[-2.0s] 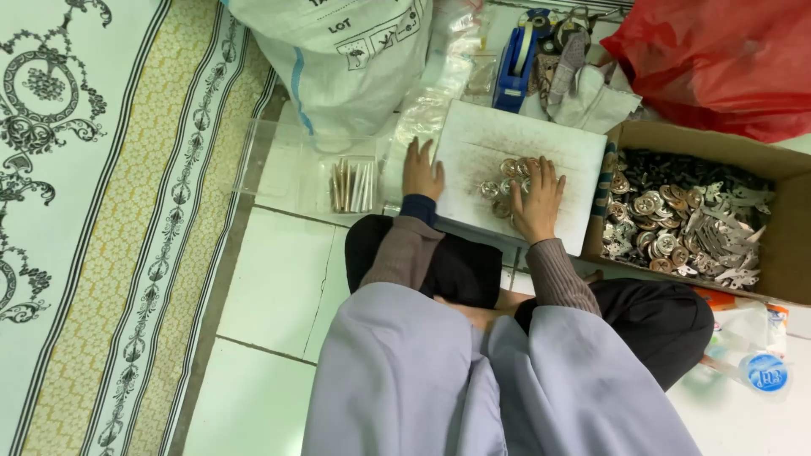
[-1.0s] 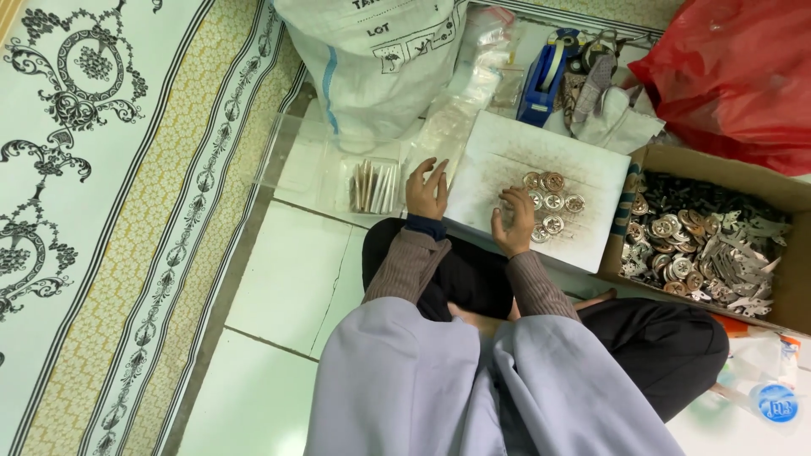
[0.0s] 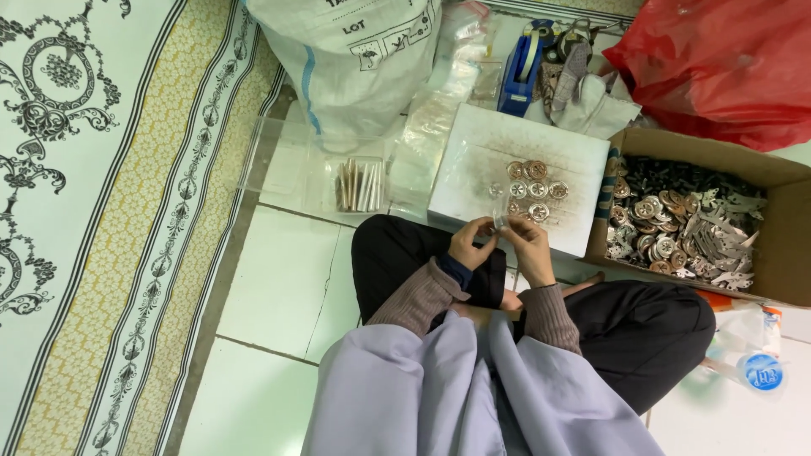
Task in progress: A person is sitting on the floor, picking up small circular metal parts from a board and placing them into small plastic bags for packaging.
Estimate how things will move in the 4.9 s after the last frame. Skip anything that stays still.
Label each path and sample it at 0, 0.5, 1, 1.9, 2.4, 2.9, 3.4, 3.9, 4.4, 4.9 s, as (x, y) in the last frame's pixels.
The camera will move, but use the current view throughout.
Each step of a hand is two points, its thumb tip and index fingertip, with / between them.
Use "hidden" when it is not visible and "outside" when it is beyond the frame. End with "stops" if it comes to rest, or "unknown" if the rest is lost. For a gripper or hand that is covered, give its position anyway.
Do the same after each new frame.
small clear plastic bag: (499, 203) (491, 195) (485, 188) (488, 188) (492, 189) (488, 186) (468, 179) stops
round metal disc: (516, 209) (516, 209) (516, 209) (528, 227) (527, 214) (519, 208) (513, 203) (513, 203) (513, 203) (506, 205)
round metal disc: (539, 212) (539, 212) (539, 212) (539, 212) (539, 212) (539, 212) (533, 210) (521, 221) (537, 200) hidden
left hand: (496, 233)/(493, 219) (494, 228)/(486, 220) (479, 215)/(474, 206) (509, 212)/(507, 207) (512, 214)/(512, 211) (512, 211)/(511, 207) (478, 178)/(478, 176) (480, 181)/(479, 179) (501, 192)/(500, 190) (472, 171)/(470, 169)
right hand: (498, 229)/(501, 220) (506, 221)/(510, 209) (503, 236)/(524, 211) (523, 234)/(522, 228) (531, 219)/(539, 210) (528, 209)/(532, 194) (508, 244)/(527, 211) (516, 235)/(517, 220) (530, 201)/(542, 189) (506, 191)/(512, 178)

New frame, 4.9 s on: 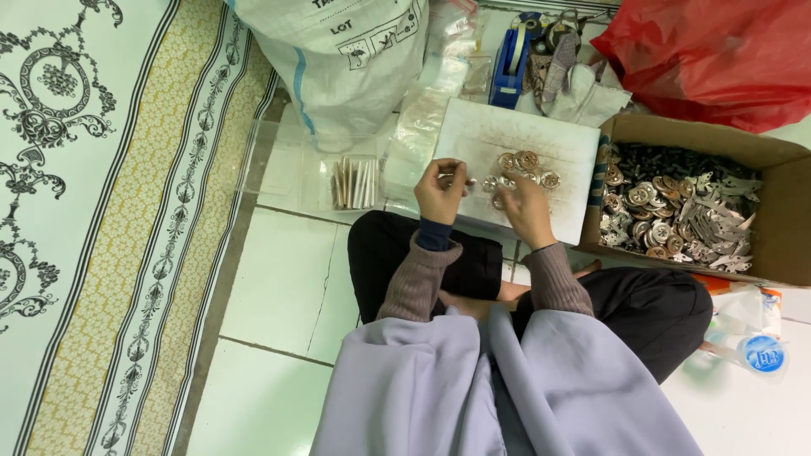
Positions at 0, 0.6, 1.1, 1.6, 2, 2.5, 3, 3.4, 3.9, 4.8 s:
small clear plastic bag: (456, 175) (451, 173) (456, 183) (448, 170) (439, 167) (454, 172) (479, 173) (446, 168) (471, 176) (462, 165)
round metal disc: (499, 200) (513, 196) (509, 170) hidden hidden hidden hidden hidden hidden hidden
round metal disc: (489, 184) (489, 184) (488, 183) (486, 183) (486, 215) (510, 165) hidden hidden hidden hidden
round metal disc: (509, 181) (509, 181) (509, 181) (509, 181) (509, 181) (509, 181) (509, 181) (501, 191) (529, 200) hidden
left hand: (462, 167)/(461, 166) (460, 161)/(459, 159) (498, 182)/(495, 181) (451, 155)/(448, 153) (443, 155)/(439, 154) (502, 177)/(498, 176) (482, 165)/(479, 166) (441, 148)/(437, 149) (505, 172)/(501, 169) (462, 156)/(458, 156)
right hand: (499, 186)/(504, 173) (518, 196)/(519, 187) (511, 169)/(521, 153) (475, 191)/(489, 166) (489, 219)/(484, 215) (512, 168)/(527, 154) (544, 148)/(534, 137) (479, 217)/(494, 193) (536, 201)/(540, 193) (488, 209)/(512, 179)

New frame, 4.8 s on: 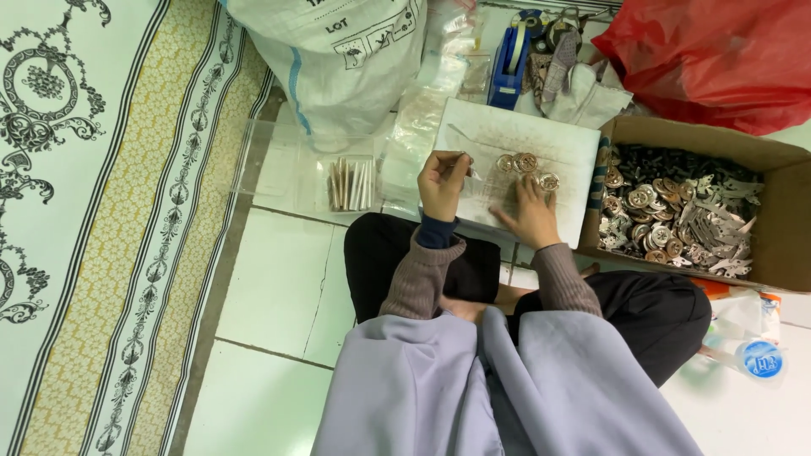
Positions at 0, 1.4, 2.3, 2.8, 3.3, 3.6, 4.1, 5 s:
small clear plastic bag: (466, 167) (507, 169) (476, 178) (510, 176) (459, 173) (466, 174) (459, 184) (431, 147)
round metal disc: (549, 182) (549, 182) (519, 218) (529, 163) hidden hidden hidden hidden
round metal disc: (506, 163) (506, 163) (506, 163) (505, 165) (505, 167) (494, 191) (534, 197) hidden
left hand: (467, 158)/(463, 158) (506, 155)/(502, 154) (479, 149)/(476, 148) (518, 166)/(516, 161) (447, 148)/(440, 148) (469, 159)/(465, 157) (498, 176)/(494, 174) (411, 136)/(407, 139)
right hand: (492, 211)/(516, 180) (558, 175)/(570, 149) (519, 219)/(518, 217) (530, 170)/(543, 161) (472, 195)/(497, 165) (480, 230)/(488, 192) (532, 198)/(541, 189) (493, 188)/(516, 164)

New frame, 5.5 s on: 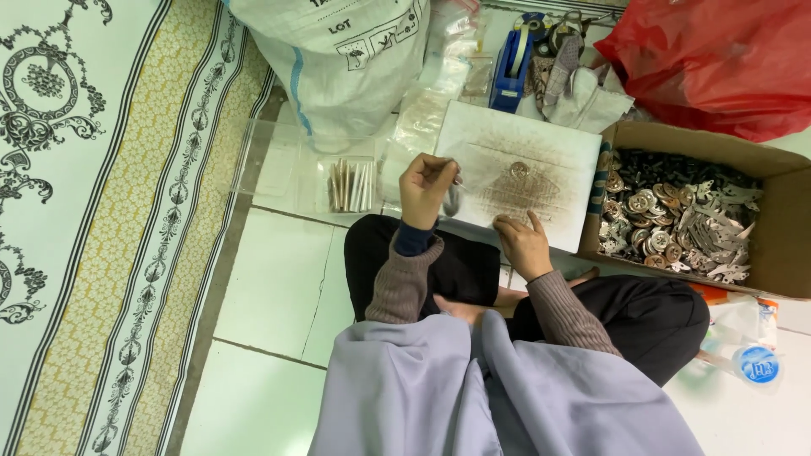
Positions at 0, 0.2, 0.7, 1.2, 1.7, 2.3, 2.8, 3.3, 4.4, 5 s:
small clear plastic bag: (451, 190) (498, 187) (478, 179) (439, 169) (489, 189) (504, 189) (511, 202) (518, 182) (513, 201) (505, 207)
round copper-toned metal disc: (502, 222) (525, 205) hidden hidden hidden hidden hidden hidden hidden hidden
round metal disc: (518, 170) (518, 170) (518, 170) (511, 186) (508, 218) hidden hidden hidden hidden hidden
left hand: (455, 164)/(450, 166) (484, 175)/(479, 175) (467, 163)/(463, 164) (424, 156)/(420, 158) (477, 180)/(472, 179) (487, 176)/(484, 177) (490, 192)/(468, 146) (492, 201)/(495, 204) (500, 198)/(479, 202) (487, 180)/(488, 184)
right hand: (501, 230)/(496, 223) (531, 207)/(534, 194) (546, 172)/(556, 143) (474, 220)/(502, 183) (513, 225)/(504, 218) (506, 213)/(541, 163) (535, 182)/(520, 195) (510, 198)/(540, 170) (526, 206)/(525, 207) (536, 209)/(531, 213)

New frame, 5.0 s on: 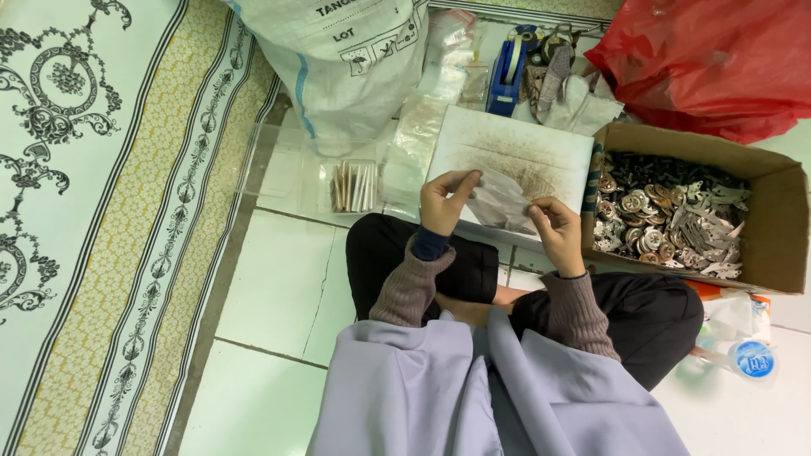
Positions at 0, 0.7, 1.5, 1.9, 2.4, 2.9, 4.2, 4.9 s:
small clear plastic bag: (499, 203) (503, 218) (511, 218) (514, 190) (508, 189) (501, 176) (516, 189) (509, 196)
left hand: (481, 175)/(482, 180) (513, 187)/(509, 185) (496, 199)/(492, 174) (491, 179)/(493, 170) (490, 162)/(494, 153) (494, 189)/(471, 161) (494, 177)/(499, 178) (502, 212)/(497, 187)
right hand: (530, 205)/(524, 209) (515, 210)/(517, 206) (528, 206)/(532, 199) (532, 194)/(529, 197) (543, 173)/(543, 165) (554, 141)/(583, 117) (544, 178)/(540, 171) (520, 219)/(522, 191)

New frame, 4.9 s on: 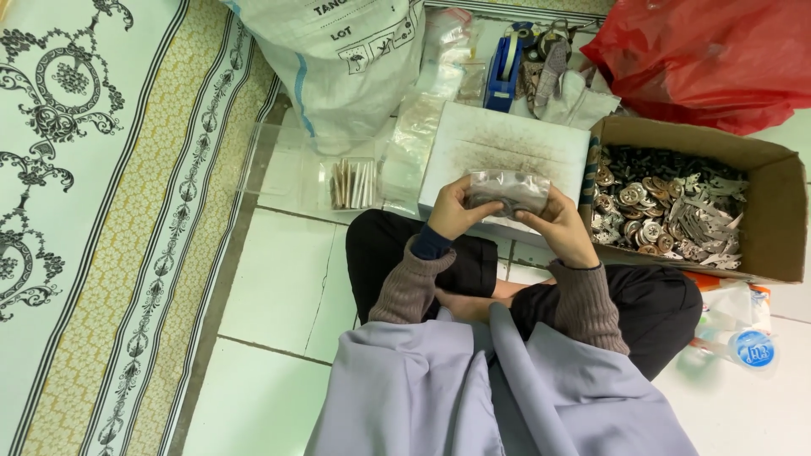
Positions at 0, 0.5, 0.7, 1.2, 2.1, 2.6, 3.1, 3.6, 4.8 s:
small clear plastic bag: (508, 194) (515, 192) (518, 176) (509, 193) (506, 192) stops
left hand: (501, 209)/(496, 185) (505, 182)/(506, 173) (508, 179)/(507, 167) (490, 174)/(500, 168) (490, 182)/(490, 151) (493, 180)/(496, 170) (484, 181)/(491, 173) (479, 187)/(490, 184) (490, 188)/(494, 168)
right hand: (519, 217)/(520, 188) (536, 193)/(531, 182) (532, 187)/(530, 176) (539, 179)/(535, 173) (545, 176)/(550, 160) (529, 194)/(549, 153) (540, 186)/(537, 180) (549, 184)/(542, 183) (536, 181)/(538, 180)

